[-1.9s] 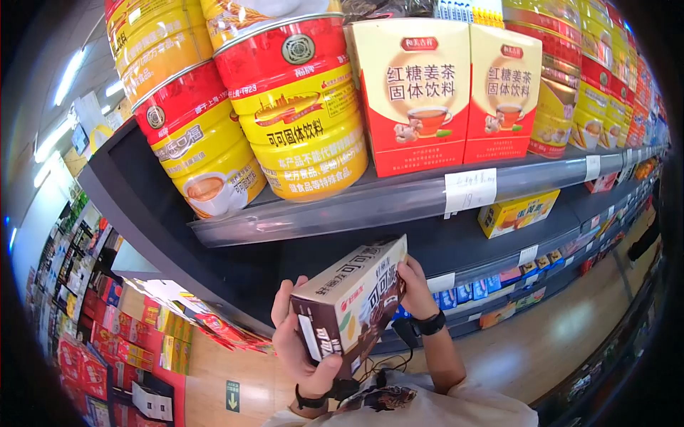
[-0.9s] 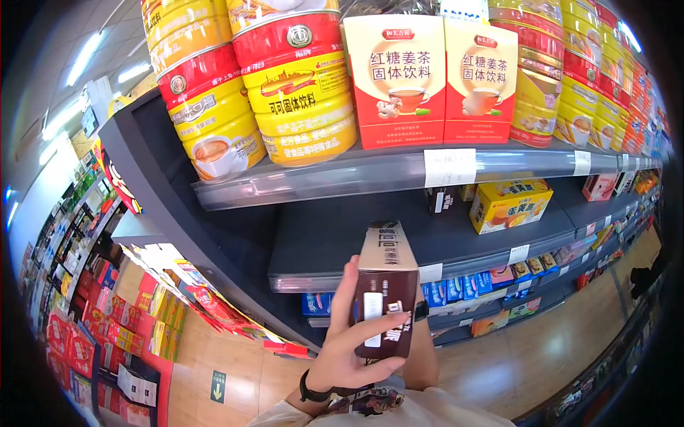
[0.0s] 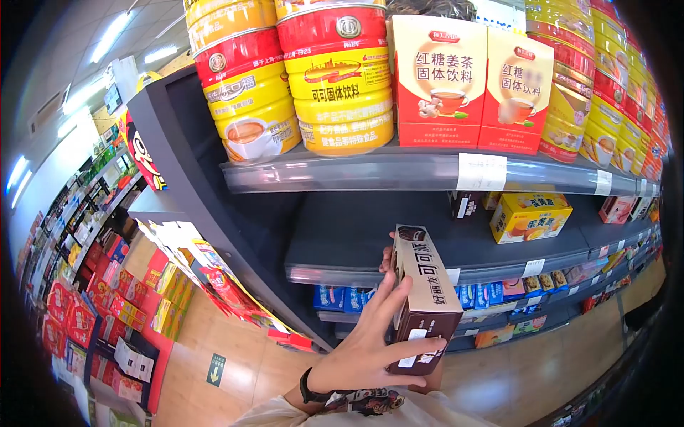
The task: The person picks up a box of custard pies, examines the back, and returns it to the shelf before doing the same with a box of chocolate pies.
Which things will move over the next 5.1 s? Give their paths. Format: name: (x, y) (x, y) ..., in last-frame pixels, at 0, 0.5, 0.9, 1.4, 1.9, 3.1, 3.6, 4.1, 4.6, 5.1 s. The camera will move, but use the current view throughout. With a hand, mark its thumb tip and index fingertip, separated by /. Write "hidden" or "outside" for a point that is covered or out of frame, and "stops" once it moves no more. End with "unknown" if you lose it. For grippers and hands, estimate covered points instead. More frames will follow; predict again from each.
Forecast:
brown and cream chocolate pie box: (423, 297) (404, 289) (405, 283) (423, 305) (416, 308) (372, 305) (344, 281) (370, 250) (390, 222) (390, 214)
left hand: (421, 386)/(438, 348) (430, 348)/(392, 262) (439, 346)/(375, 243) (421, 345)/(393, 281) (416, 346)/(379, 288) (354, 333)/(326, 286) (303, 304)/(275, 272) (333, 269)/(306, 225) (368, 247)/(367, 219) (376, 233)/(373, 206)
right hand: (403, 264)/(392, 253) (407, 258)/(396, 251) (413, 252)/(395, 237) (408, 262)/(384, 246) (404, 277)/(381, 254) (395, 266)/(375, 250) (386, 262)/(391, 238) (444, 246)/(451, 231) (463, 215)/(470, 195) (449, 208)/(458, 194)

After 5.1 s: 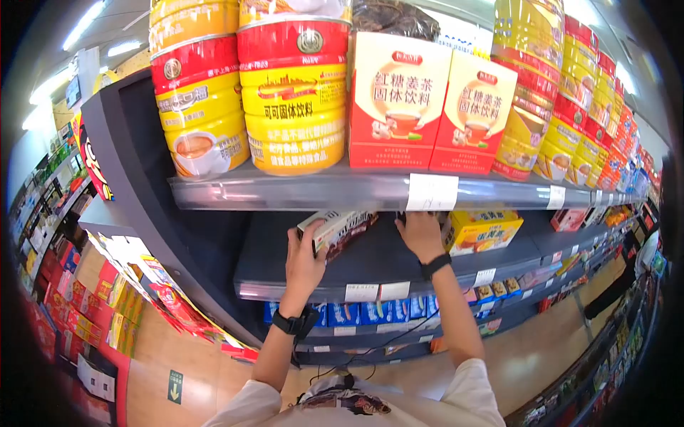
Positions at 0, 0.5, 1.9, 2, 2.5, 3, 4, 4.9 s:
brown and cream chocolate pie box: (338, 231) (336, 224) hidden hidden hidden (294, 230) (285, 373) (208, 309)
pair of chocolate pie boxes: (404, 219) (380, 213) (350, 242) (349, 243) (346, 237) (350, 232) (318, 224) (318, 224)
left hand: (325, 249)/(321, 223) (327, 251)/(322, 219) (268, 176)/(257, 164) (267, 176)/(257, 166) (289, 170)/(280, 159) (304, 212)/(304, 195) (260, 388)/(254, 364) (164, 321)/(163, 290)
right hand: (398, 223)/(407, 209) (356, 243)/(362, 225) (369, 232)/(364, 223) (370, 233)/(366, 224) (364, 225)/(361, 217) (361, 231)/(355, 209) (321, 360)/(330, 337) (292, 372)/(335, 269)

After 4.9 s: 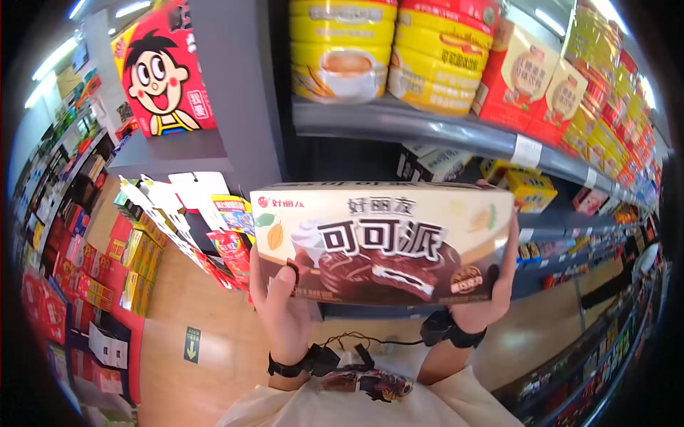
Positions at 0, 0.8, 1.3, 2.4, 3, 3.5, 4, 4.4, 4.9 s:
brown and cream chocolate pie box: (382, 243) (342, 262) (385, 263) (397, 234) (375, 255) (340, 292) (362, 328) (371, 333) (343, 314)
left hand: (285, 273)/(263, 235) (232, 305)/(210, 262) (299, 335)/(254, 236) (336, 321)/(259, 209) (313, 348)/(216, 255) (270, 375)/(191, 260) (300, 413)/(187, 299) (293, 403)/(186, 298) (285, 382)/(189, 297)
right hand: (513, 277)/(506, 198) (466, 327)/(511, 218) (503, 303)/(486, 221) (501, 250)/(502, 224) (517, 263)/(502, 231) (503, 268)/(493, 218) (499, 296)/(494, 255) (507, 301)/(504, 260) (497, 294)/(483, 237)

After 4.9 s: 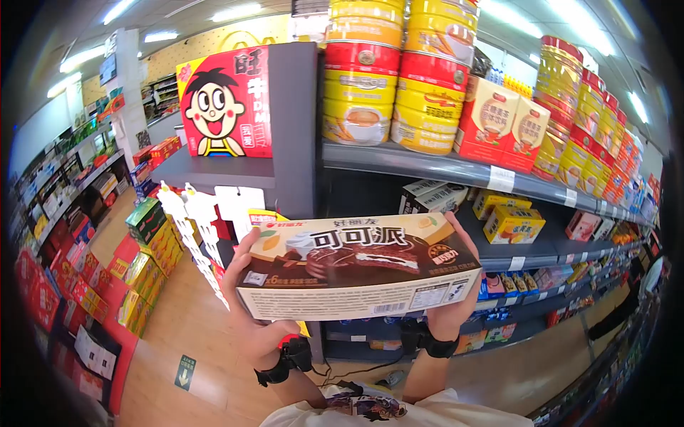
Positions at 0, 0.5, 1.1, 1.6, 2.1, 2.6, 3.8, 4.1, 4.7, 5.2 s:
brown and cream chocolate pie box: (358, 266) (364, 248) (366, 250) (360, 259) (392, 255) (427, 227) (367, 227) (356, 216) (363, 205) hidden
pair of chocolate pie boxes: (433, 197) (433, 197) (433, 197) (433, 197) (433, 197) (433, 197) (438, 210) (428, 219) (433, 213) (426, 214)
left hand: (308, 329)/(244, 250) (319, 300)/(255, 228) (322, 300)/(263, 232) (313, 309)/(254, 243) (345, 293)/(305, 236) (389, 264)/(359, 207) (363, 250)/(331, 233) (362, 221)/(338, 204) (358, 192)/(357, 184) (370, 181)/(369, 172)
right hand: (471, 262)/(455, 225) (476, 265)/(469, 219) (461, 270)/(468, 224) (445, 282)/(461, 230) (453, 279)/(470, 239) (475, 248)/(486, 217) (443, 217)/(445, 204) (435, 205)/(436, 195) (438, 192)/(439, 182) (427, 192)/(424, 184)

